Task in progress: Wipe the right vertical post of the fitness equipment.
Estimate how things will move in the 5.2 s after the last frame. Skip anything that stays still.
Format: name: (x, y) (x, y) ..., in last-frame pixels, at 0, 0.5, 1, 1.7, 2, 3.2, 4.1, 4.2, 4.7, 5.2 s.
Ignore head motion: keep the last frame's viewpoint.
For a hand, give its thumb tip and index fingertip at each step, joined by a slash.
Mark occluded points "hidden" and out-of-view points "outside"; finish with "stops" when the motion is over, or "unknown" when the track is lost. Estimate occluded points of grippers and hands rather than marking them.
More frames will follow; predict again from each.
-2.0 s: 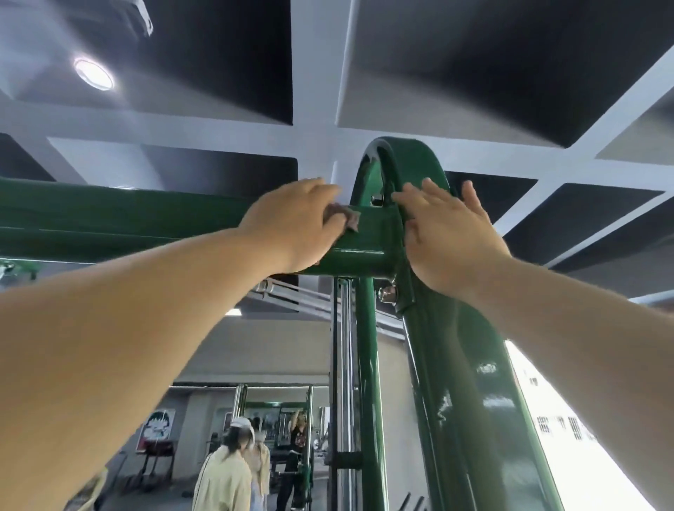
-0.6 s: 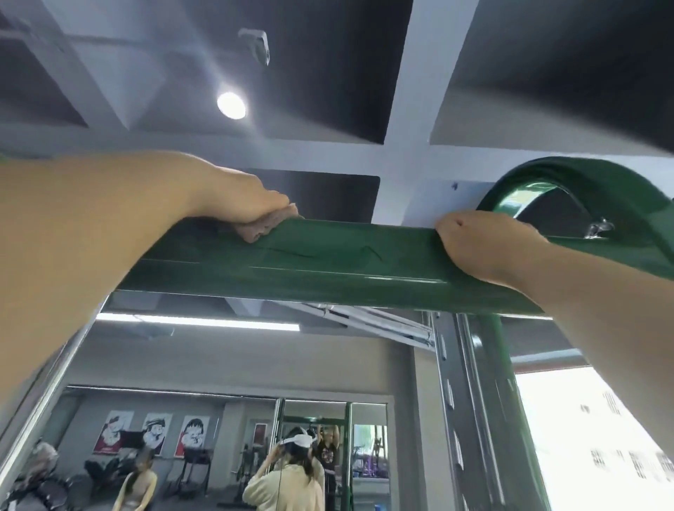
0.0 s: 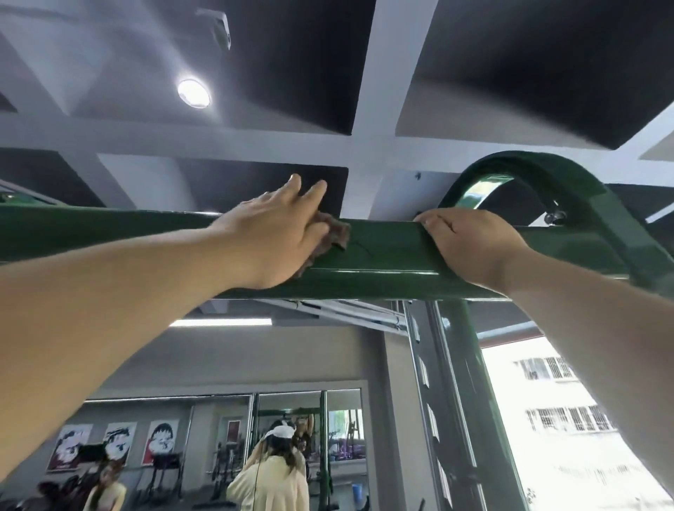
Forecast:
small gray-pink cleaning cloth: (329, 234) (328, 219) (308, 226) (289, 249) (200, 209) (222, 210) (402, 277) (389, 274) (210, 263) outside
left hand: (325, 222)/(323, 176) (320, 207)/(303, 195) (300, 218)/(288, 211) (275, 237)/(291, 206) (182, 199)/(187, 202) (218, 215)/(205, 225) (385, 304)/(405, 233) (376, 306)/(394, 235) (224, 285)/(232, 223) outside
right hand: (431, 212)/(413, 233) (435, 216)/(439, 250) (436, 221)/(435, 238) (359, 204)/(347, 221) (395, 209)/(374, 207) (453, 221)/(431, 225) (436, 218)/(422, 228) (437, 219)/(420, 223) (423, 221)/(417, 217) (180, 210)/(185, 206)

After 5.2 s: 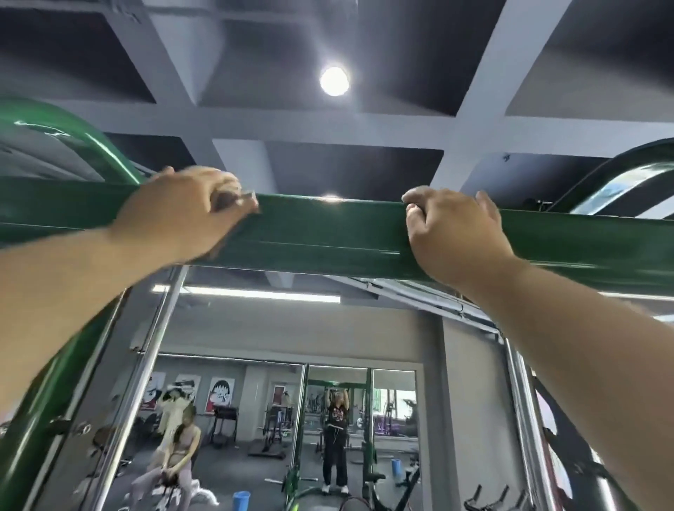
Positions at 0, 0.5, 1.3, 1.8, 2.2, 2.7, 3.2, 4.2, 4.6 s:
small gray-pink cleaning cloth: (226, 202) (311, 250) (303, 255) (281, 196) (362, 215) (243, 228) (196, 203) (267, 204) (103, 191)
left hand: (259, 194)/(242, 192) (309, 230)/(324, 211) (313, 227)/(310, 227) (173, 185)/(190, 181) (169, 184)/(187, 183) (107, 188)/(139, 175) outside (50, 173)/(82, 180) (44, 175)/(80, 176)
right hand: (414, 203)/(401, 198) (398, 197)/(394, 199) (306, 187)/(297, 166) (277, 173)/(297, 188) (346, 183)/(366, 201) (214, 236)/(237, 206) (169, 196)/(211, 180) (231, 191)/(270, 197) (80, 167)/(113, 187)

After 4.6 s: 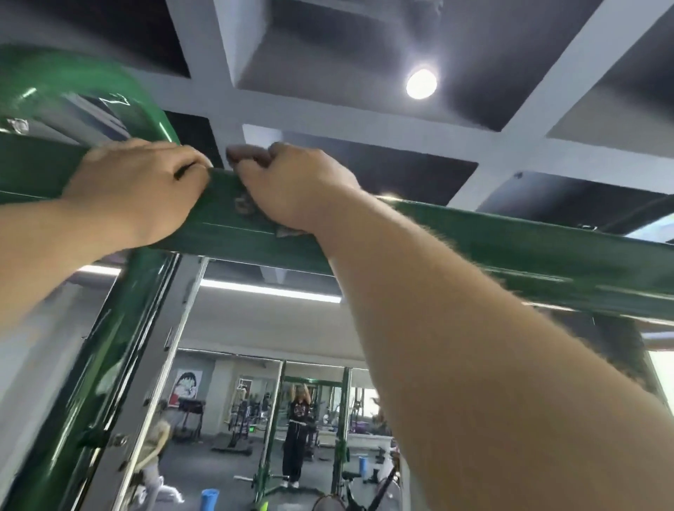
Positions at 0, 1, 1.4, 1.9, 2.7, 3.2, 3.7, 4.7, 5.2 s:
small gray-pink cleaning cloth: (253, 184) (471, 265) (503, 269) (379, 225) outside outside outside (213, 236) (321, 370)
left hand: (207, 161)/(217, 164) (369, 192)/(355, 207) (323, 274)/(331, 204) (164, 225)/(193, 173) outside outside outside (73, 186)/(131, 158) (289, 364)/(305, 316)
right hand: (240, 155)/(258, 181) (464, 298)/(465, 220) (478, 298)/(491, 228) (360, 233)/(367, 195) outside outside outside (242, 256)/(207, 189) (322, 383)/(314, 337)

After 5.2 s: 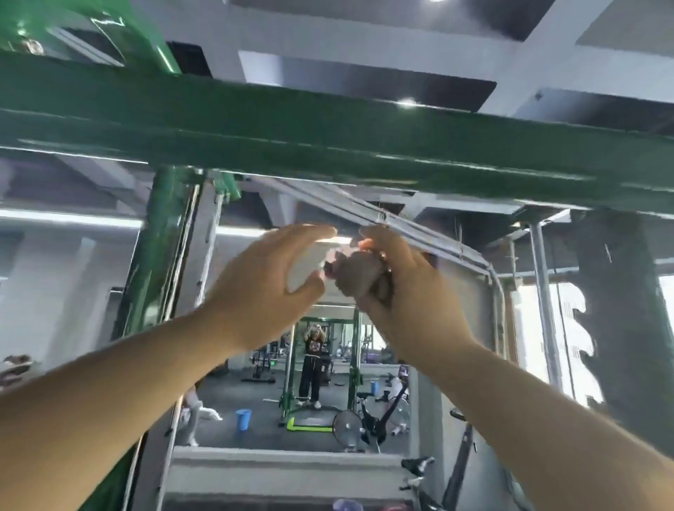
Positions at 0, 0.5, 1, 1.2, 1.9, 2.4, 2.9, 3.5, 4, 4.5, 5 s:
small gray-pink cleaning cloth: (358, 272) (271, 360) (177, 410) (141, 405) outside outside outside (2, 162) (34, 42) (29, 29) outside
left hand: (331, 266)/(340, 226) (254, 352)/(263, 362) (180, 350)/(179, 382) (142, 384)/(149, 378) outside outside (77, 168)/(77, 121) (68, 143)/(89, 97) (66, 133)/(54, 77) (74, 143)/(51, 78) (67, 145)/(60, 76)
right hand: (359, 284)/(350, 244) (284, 334)/(268, 350) (176, 380)/(181, 385) (143, 369)/(138, 371) outside outside outside/(22, 112) (11, 161)/(41, 127) (55, 47)/(77, 27) (48, 38)/(54, 15) (19, 102)/(38, 73)

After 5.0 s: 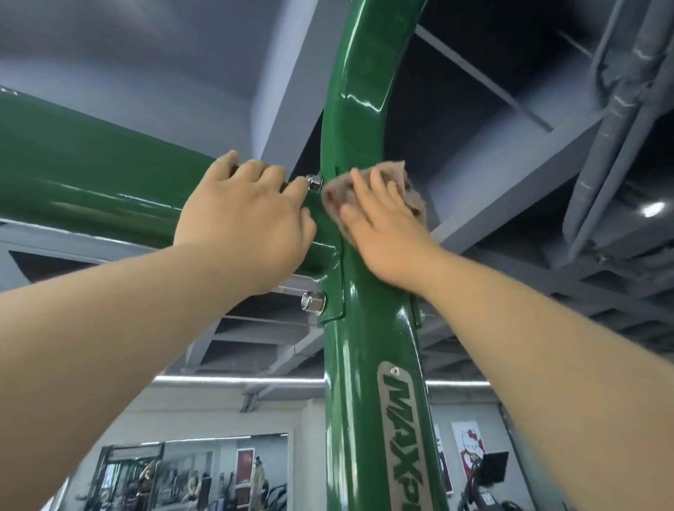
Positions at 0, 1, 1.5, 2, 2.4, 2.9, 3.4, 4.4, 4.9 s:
small gray-pink cleaning cloth: (373, 198) (342, 373) (323, 481) outside outside outside (433, 504) (399, 448) outside
left hand: (307, 202)/(291, 183) (264, 322)/(276, 292) (301, 410)/(318, 381) (281, 497)/(308, 451) (322, 467)/(346, 433) (326, 422)/(367, 411) (322, 425)/(359, 419) (330, 475)/(358, 481) outside
right hand: (343, 200)/(353, 162) (319, 403)/(309, 328) outside/(296, 447) outside outside/(322, 461) outside/(385, 470) (414, 469)/(398, 435) (372, 469)/(387, 380) outside/(425, 474)

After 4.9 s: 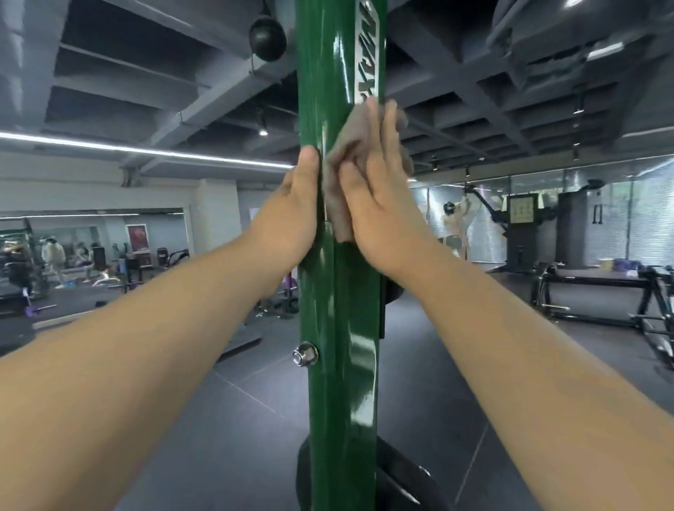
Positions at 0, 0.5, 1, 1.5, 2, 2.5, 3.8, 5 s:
small gray-pink cleaning cloth: (363, 163) (360, 183) (366, 146) (369, 169) (367, 281) (345, 360) (295, 85) (337, 80)
left hand: (308, 142)/(317, 174) (309, 152)/(332, 167) (307, 157)/(327, 163) (299, 178)/(334, 212) (281, 232)/(334, 240) (296, 256)/(326, 278) (295, 66)/(339, 85) (324, 77)/(367, 88)
right hand: (345, 161)/(377, 101) (347, 179)/(380, 137) (352, 138)/(388, 107) (365, 152)/(361, 142) (333, 296)/(362, 239) (344, 373)/(338, 308) (292, 44)/outside outside

